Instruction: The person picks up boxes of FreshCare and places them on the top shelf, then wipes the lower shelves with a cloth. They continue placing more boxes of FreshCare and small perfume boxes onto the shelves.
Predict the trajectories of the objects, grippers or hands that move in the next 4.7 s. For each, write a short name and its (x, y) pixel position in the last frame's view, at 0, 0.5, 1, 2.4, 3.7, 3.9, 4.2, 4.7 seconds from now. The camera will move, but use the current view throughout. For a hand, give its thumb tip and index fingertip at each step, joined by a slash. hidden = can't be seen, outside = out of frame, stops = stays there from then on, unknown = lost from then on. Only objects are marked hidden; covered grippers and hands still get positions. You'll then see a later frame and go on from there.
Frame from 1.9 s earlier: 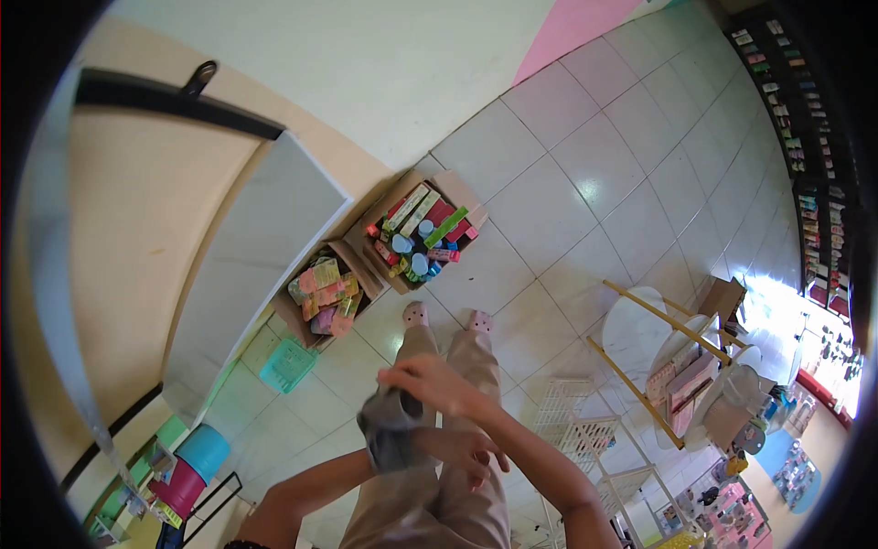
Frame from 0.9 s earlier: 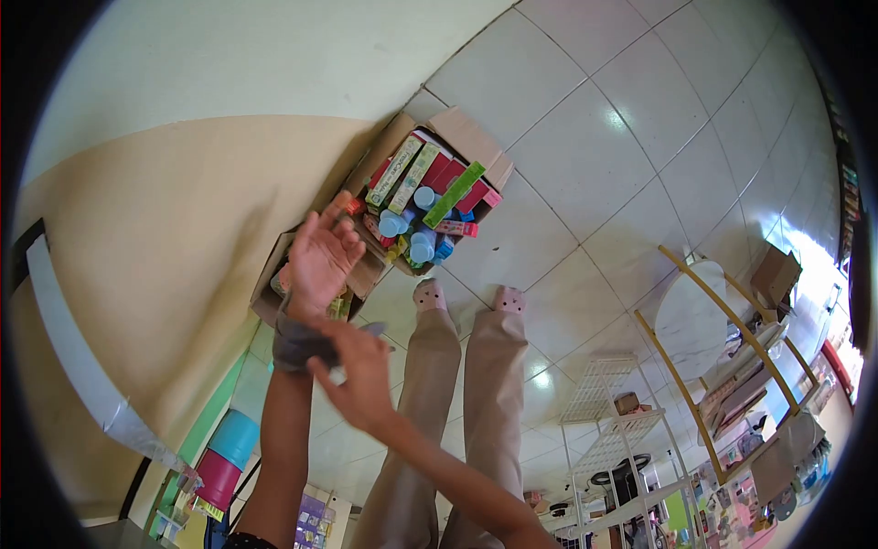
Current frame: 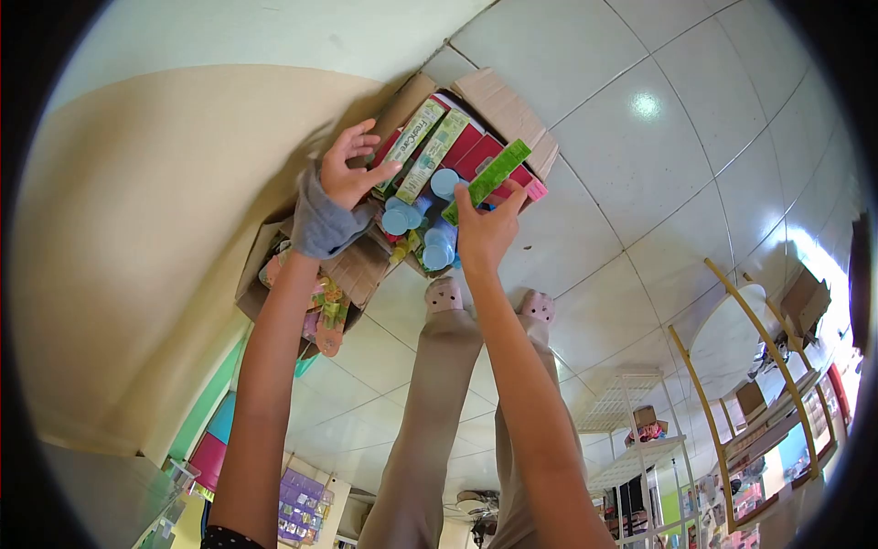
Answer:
gray cloth: (325, 220) (355, 207) (343, 240) hidden hidden hidden hidden hidden
pink FreshCare box: (534, 191) (532, 193) (547, 250) hidden hidden hidden hidden hidden
left hand: (394, 164)/(371, 122) (429, 172)/(396, 117) (405, 155)/(383, 119) unknown
right hand: (465, 186)/(502, 184) (533, 202)/(556, 184) (574, 251)/(590, 238) unknown

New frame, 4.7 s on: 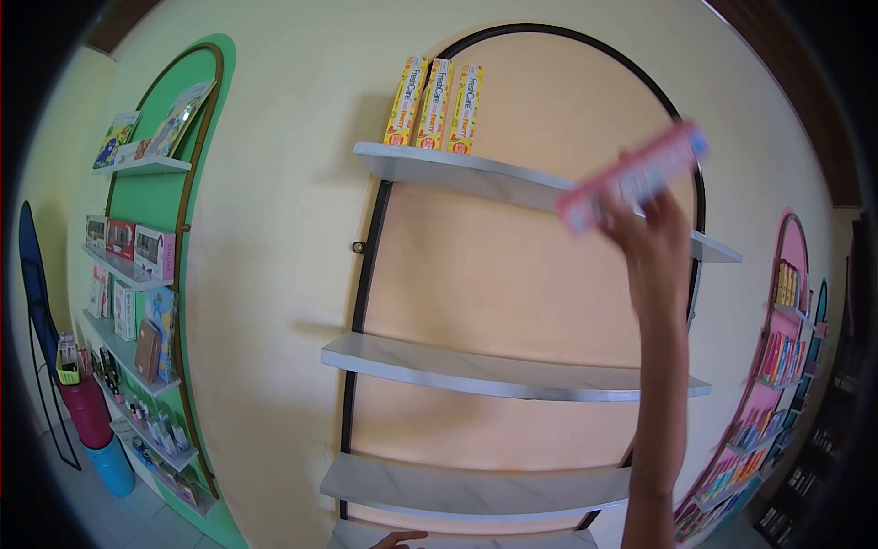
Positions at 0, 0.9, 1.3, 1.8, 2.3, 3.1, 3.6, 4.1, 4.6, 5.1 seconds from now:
pink FreshCare box: (631, 176) (513, 118) (519, 105) (637, 100) (606, 142) (544, 131) (507, 120) (506, 119) (504, 120) hidden
left hand: (424, 547)/(423, 532) outside/(418, 541) outside/(417, 541) outside/(415, 540) outside/(415, 543) outside/(411, 542) outside/(406, 544) outside/(408, 545) outside/(403, 545) outside
right hand: (608, 197)/(614, 172) (517, 147)/(518, 137) (527, 136)/(530, 126) (653, 119)/(652, 121) (610, 110)/(615, 105) (549, 158)/(547, 150) (509, 149)/(507, 142) (508, 147)/(507, 144) (541, 144)/(548, 133) outside

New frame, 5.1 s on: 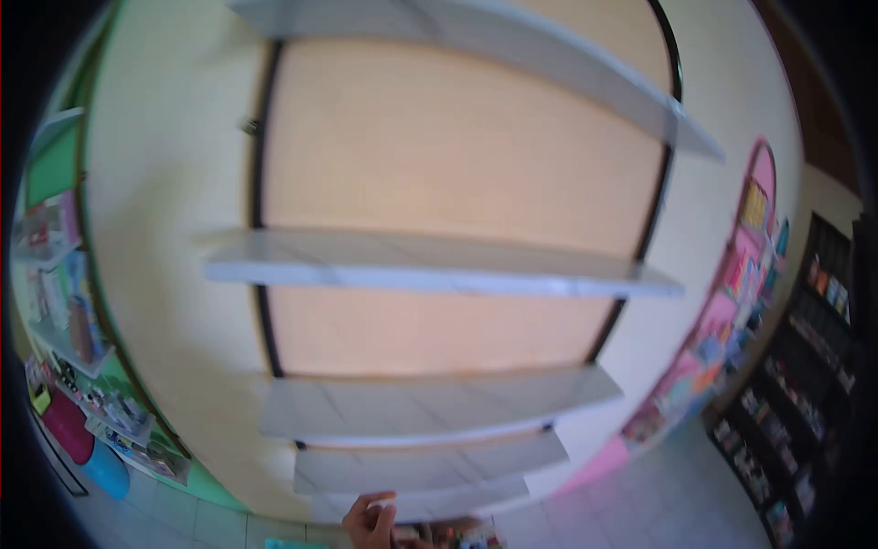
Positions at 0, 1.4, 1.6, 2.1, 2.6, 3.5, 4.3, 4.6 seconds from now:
left hand: (405, 508)/(406, 503) outside outside outside/(624, 545) outside (482, 539)/(485, 523) (484, 537)/(481, 527) (494, 536)/(489, 534)
right hand: outside/(415, 539) outside outside outside outside (484, 544)/outside (486, 540)/(492, 542) (491, 539)/(493, 540)

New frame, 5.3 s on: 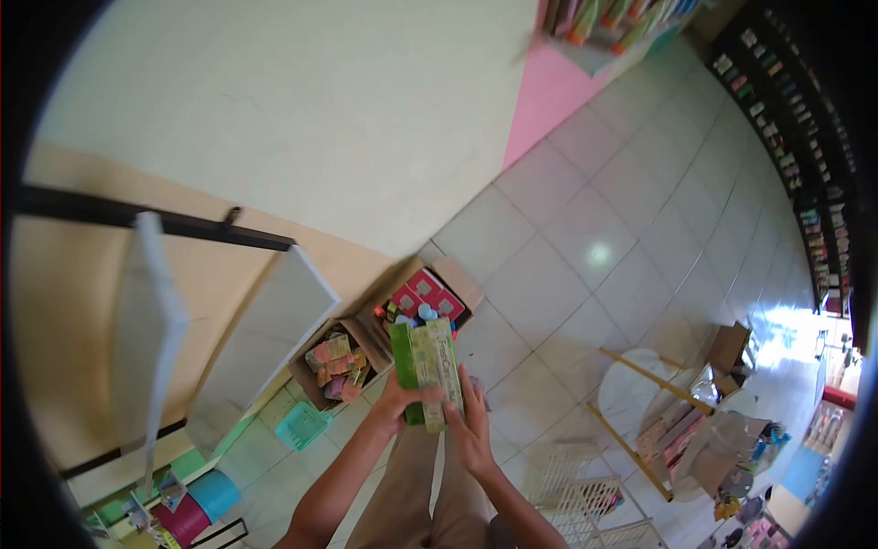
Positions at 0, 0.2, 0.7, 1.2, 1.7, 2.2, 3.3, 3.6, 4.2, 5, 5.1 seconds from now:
green FreshCare box: (447, 371) (410, 465) outside hidden hidden hidden hidden hidden hidden hidden hidden
green FreshCare box: (427, 376) (393, 449) outside outside hidden hidden hidden outside outside (116, 538) (116, 539)
green FreshCare box: (405, 373) (367, 442) outside outside outside hidden outside outside outside (133, 533) (132, 534)
left hand: (441, 394)/(438, 361) (414, 487)/(401, 438) outside unknown
right hand: (448, 406)/(466, 368) (432, 498)/(446, 445) outside unknown

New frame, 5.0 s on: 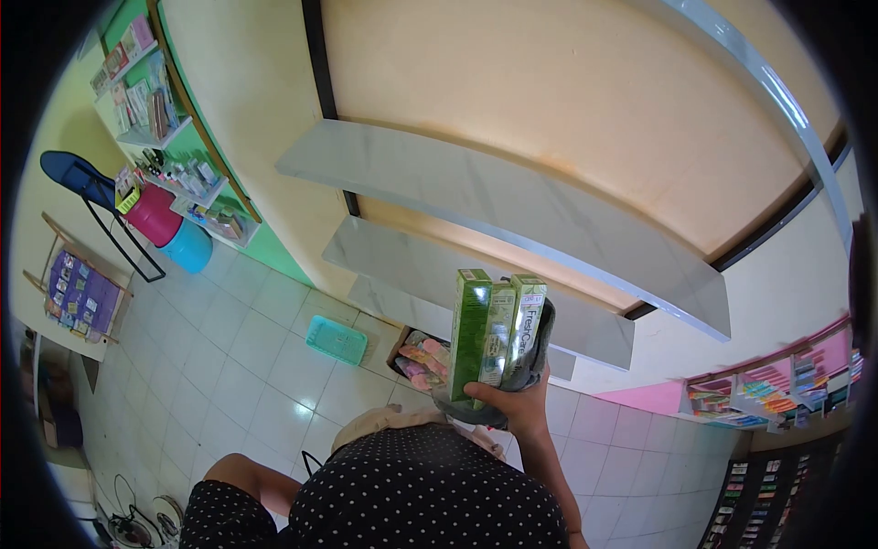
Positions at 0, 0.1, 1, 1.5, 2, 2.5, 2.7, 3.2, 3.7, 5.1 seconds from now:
gray cloth: (532, 357) (532, 356) (507, 370) (483, 380) (513, 365) (517, 413) (517, 414) (432, 364) (370, 352) hidden
green FreshCare box: (527, 329) (525, 329) (492, 338) (472, 330) (467, 319) (548, 328) (544, 341) (714, 283) (681, 206) hidden
green FreshCare box: (498, 336) (496, 336) (462, 343) (440, 334) (439, 331) (484, 370) (477, 384) (398, 387) (348, 369) hidden
green FreshCare box: (469, 336) (468, 335) (434, 340) (411, 331) (413, 327) (447, 360) (433, 375) (367, 372) (317, 349) hidden
left hand: (322, 497)/(325, 487) (321, 497)/(325, 487) (457, 368)/(452, 318) (467, 360)/(455, 323) (461, 337)/(462, 313) (500, 374)/(486, 333) (479, 384)/(470, 335) (380, 390)/(407, 343) (314, 361)/(349, 330) unknown
right hand: (468, 388)/(502, 336) (467, 387)/(502, 335) (451, 390)/(496, 339) (481, 382)/(503, 333) (529, 385)/(576, 346) (544, 394)/(545, 363) (554, 405)/(550, 361) (715, 319)/(740, 285) (695, 202)/(729, 171) unknown

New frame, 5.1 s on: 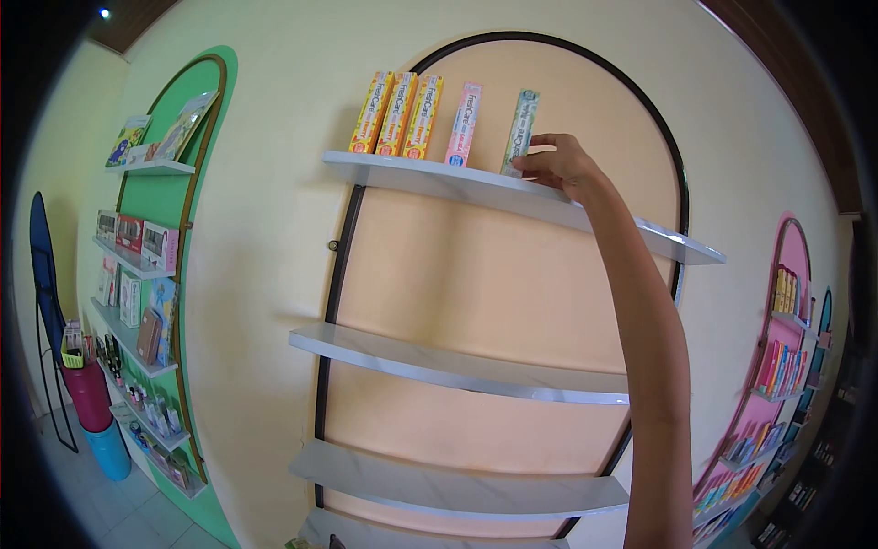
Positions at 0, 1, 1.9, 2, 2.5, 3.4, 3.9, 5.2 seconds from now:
green FreshCare box: hidden hidden outside outside outside outside (512, 542) outside

